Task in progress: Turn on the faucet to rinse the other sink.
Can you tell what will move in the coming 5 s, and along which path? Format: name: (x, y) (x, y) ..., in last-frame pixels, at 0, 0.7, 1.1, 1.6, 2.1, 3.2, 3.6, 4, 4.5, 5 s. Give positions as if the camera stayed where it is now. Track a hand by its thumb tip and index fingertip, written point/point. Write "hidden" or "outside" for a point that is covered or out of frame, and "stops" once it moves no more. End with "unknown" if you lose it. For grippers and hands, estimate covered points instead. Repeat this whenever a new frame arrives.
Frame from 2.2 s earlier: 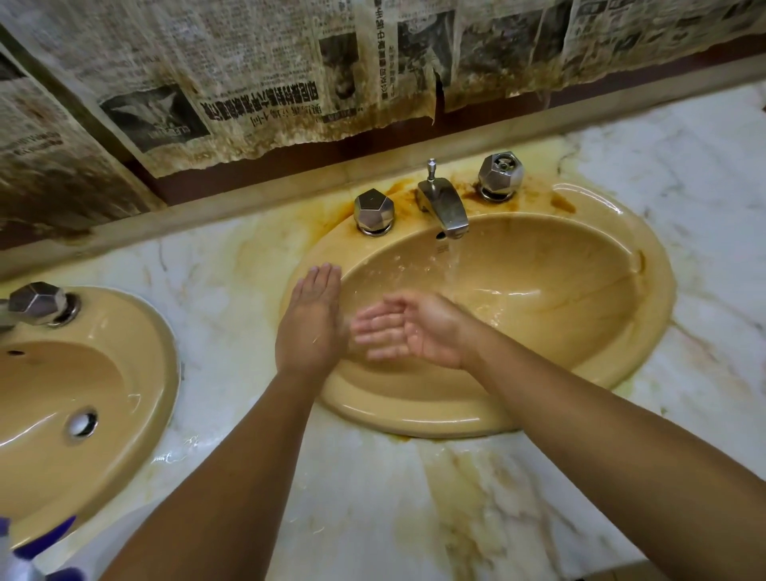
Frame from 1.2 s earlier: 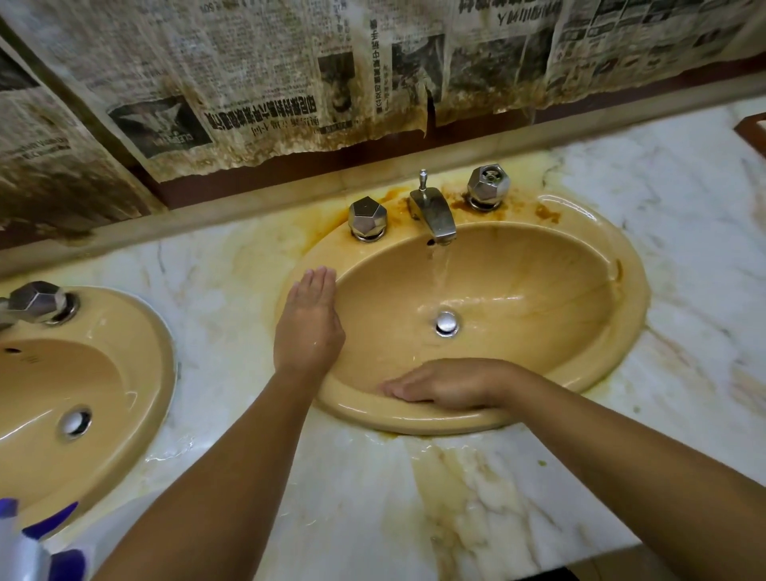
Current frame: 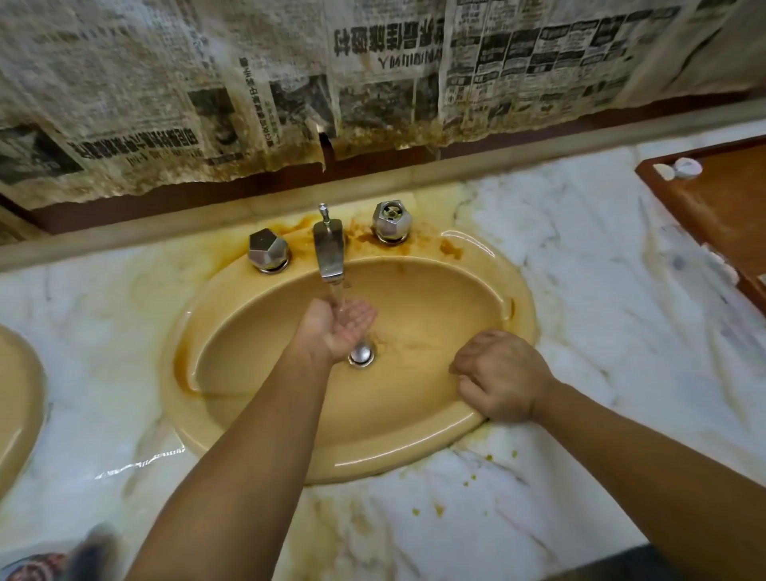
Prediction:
left hand: (347, 300)/(371, 305) (366, 289)/(390, 287) (332, 293)/(353, 286) (385, 298)/(410, 300) (366, 308)/(386, 310) (299, 409)/(298, 430) (245, 403)/(251, 384) (234, 393)/(237, 355) (221, 381)/(212, 336) (191, 367)/(192, 337)
right hand: (463, 378)/(467, 378) (467, 371)/(465, 370) (467, 367)/(465, 367) (468, 367)/(464, 365) (478, 365)/(474, 365) (382, 426)/(380, 418) (352, 296)/(330, 302) (328, 426)/(333, 425) (273, 359)/(247, 374) (349, 296)/(323, 297)

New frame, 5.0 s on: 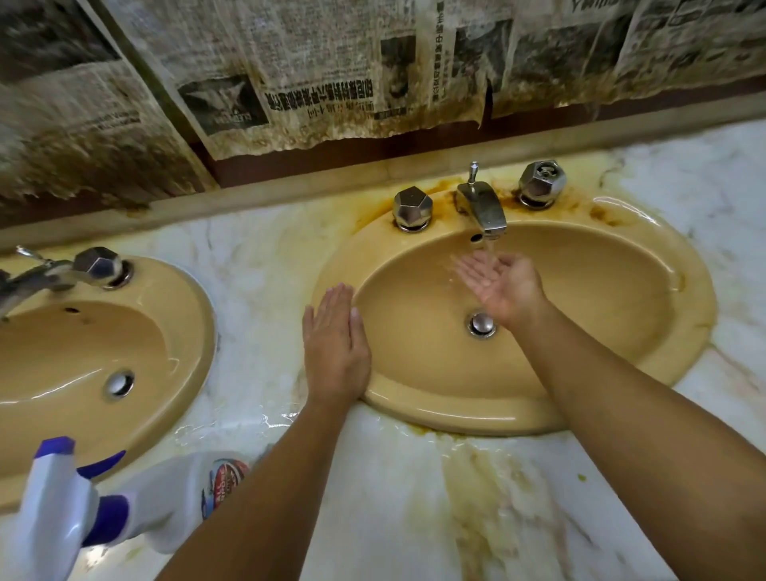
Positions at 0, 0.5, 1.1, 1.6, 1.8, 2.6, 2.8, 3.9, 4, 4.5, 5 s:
left hand: (351, 310)/(346, 285) (330, 312)/(323, 284) (356, 287)/(348, 261) (361, 276)/(347, 248) (364, 274)/(348, 245) (364, 274)/(348, 248) (365, 275)/(348, 249) (331, 323)/(319, 295) (332, 321)/(318, 295) (313, 333)/(306, 307) (395, 353)/(397, 327)
right hand: (492, 258)/(464, 258) (486, 263)/(460, 262) (407, 242)/(386, 242) (455, 264)/(443, 258) (504, 256)/(477, 254) (484, 240)/(448, 240) (480, 234)/(441, 238) (402, 299)/(393, 297) (486, 266)/(468, 266) (354, 279)/(357, 255) (445, 378)/(481, 404)

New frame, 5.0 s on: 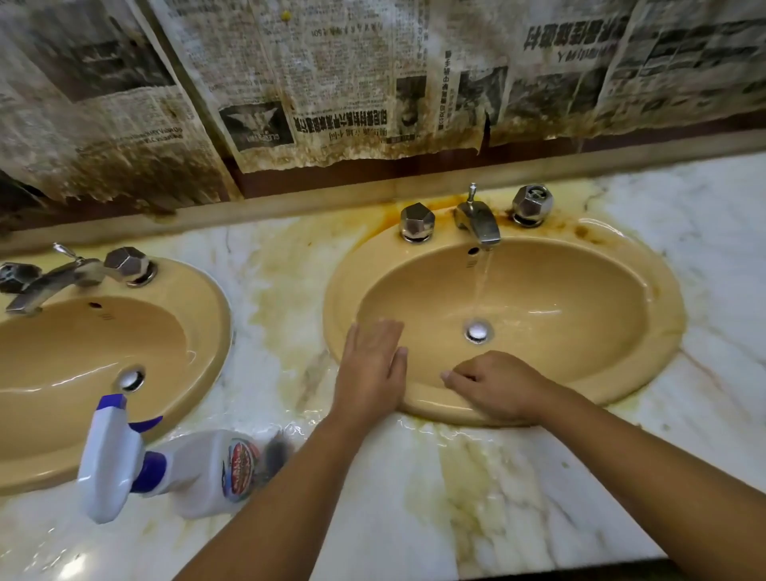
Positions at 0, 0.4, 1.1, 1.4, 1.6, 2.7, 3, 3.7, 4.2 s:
left hand: (399, 349)/(401, 327) (459, 296)/(466, 299) (474, 268)/(490, 271) (489, 264)/(508, 265) (509, 253)/(527, 254) (500, 250)/(512, 247) (488, 254)/(505, 248) (552, 246)/(561, 242) (573, 268)/(587, 273)
right hand: (444, 373)/(475, 397) (546, 376)/(573, 399) (616, 347)/(611, 341) (626, 276)/(617, 237) (591, 260)/(579, 229) (579, 253)/(554, 225) (597, 273)/(581, 239) (599, 269)/(579, 234) (634, 280)/(620, 245)

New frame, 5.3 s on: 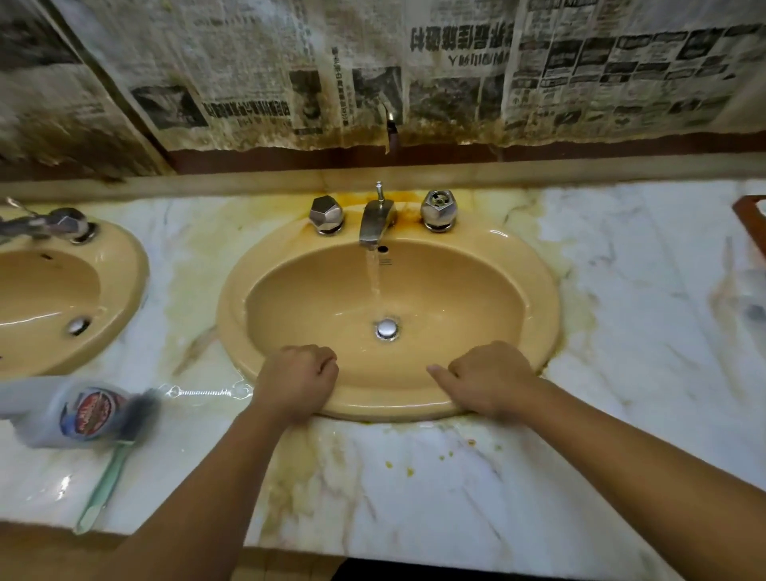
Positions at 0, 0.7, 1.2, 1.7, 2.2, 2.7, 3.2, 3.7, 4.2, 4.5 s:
left hand: (329, 361)/(328, 369) (282, 334)/(294, 331) (265, 331)/(284, 323) (265, 317)/(284, 301) (245, 293)/(262, 261) (254, 286)/(265, 250) (257, 283)/(266, 248) (259, 274)/(268, 247) (276, 265)/(279, 233) (279, 265)/(281, 232)
right hand: (430, 365)/(460, 390) (354, 268)/(332, 269) (367, 365)/(387, 393) (384, 314)/(374, 329) (269, 356)/(289, 355) (382, 266)/(365, 263) (377, 256)/(354, 246) (277, 246)/(277, 235) (398, 262)/(384, 255) (391, 253)/(374, 242)

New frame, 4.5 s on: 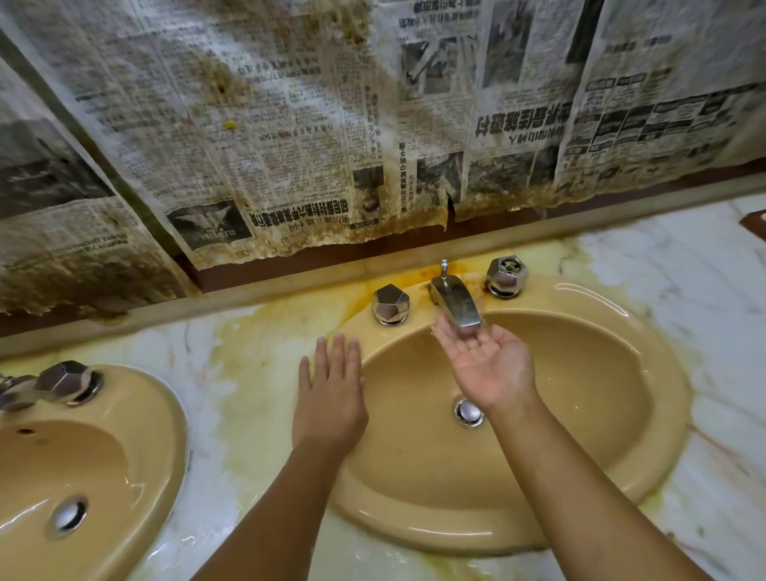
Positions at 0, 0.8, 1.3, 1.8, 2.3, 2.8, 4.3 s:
left hand: (356, 372)/(348, 334) (371, 382)/(368, 354) (455, 346)/(479, 348) (443, 323)/(461, 318) (414, 287)/(429, 288) (435, 337)/(459, 336) (461, 338)/(476, 328)
right hand: (487, 331)/(458, 323) (511, 341)/(479, 337) (539, 342)/(521, 344) (537, 355)/(521, 358) (513, 361)/(496, 364) (500, 319)/(475, 324) (564, 330)/(555, 290)

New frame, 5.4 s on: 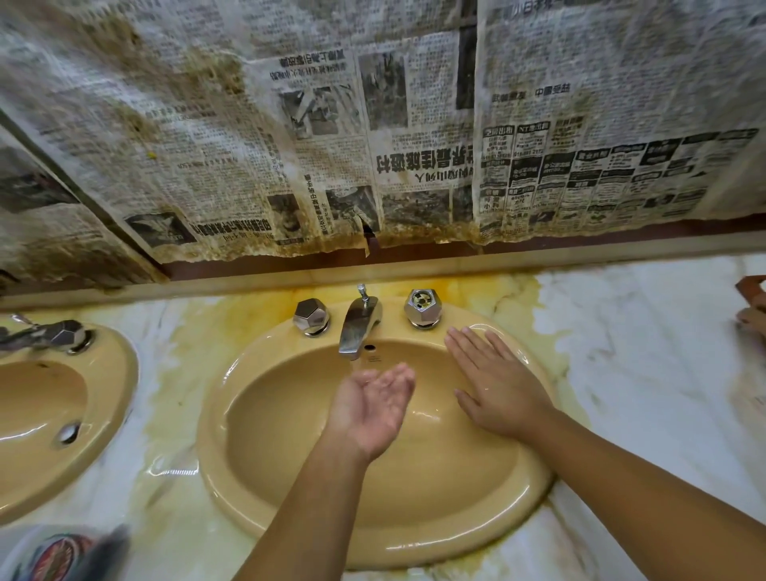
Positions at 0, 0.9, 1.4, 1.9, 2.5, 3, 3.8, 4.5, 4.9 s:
left hand: (389, 372)/(409, 368) (347, 362)/(366, 353) (405, 290)/(433, 291) (316, 352)/(334, 342) (356, 359)/(386, 356) (353, 356)/(384, 352) (385, 374)/(408, 367) (416, 399)/(437, 400) (404, 392)/(424, 389)
right hand: (460, 391)/(454, 339) (465, 393)/(455, 340) (465, 397)/(455, 342) (467, 395)/(455, 340) (468, 397)/(455, 340) (467, 396)/(455, 340) (490, 411)/(490, 363) (499, 409)/(490, 359) (496, 415)/(493, 363)

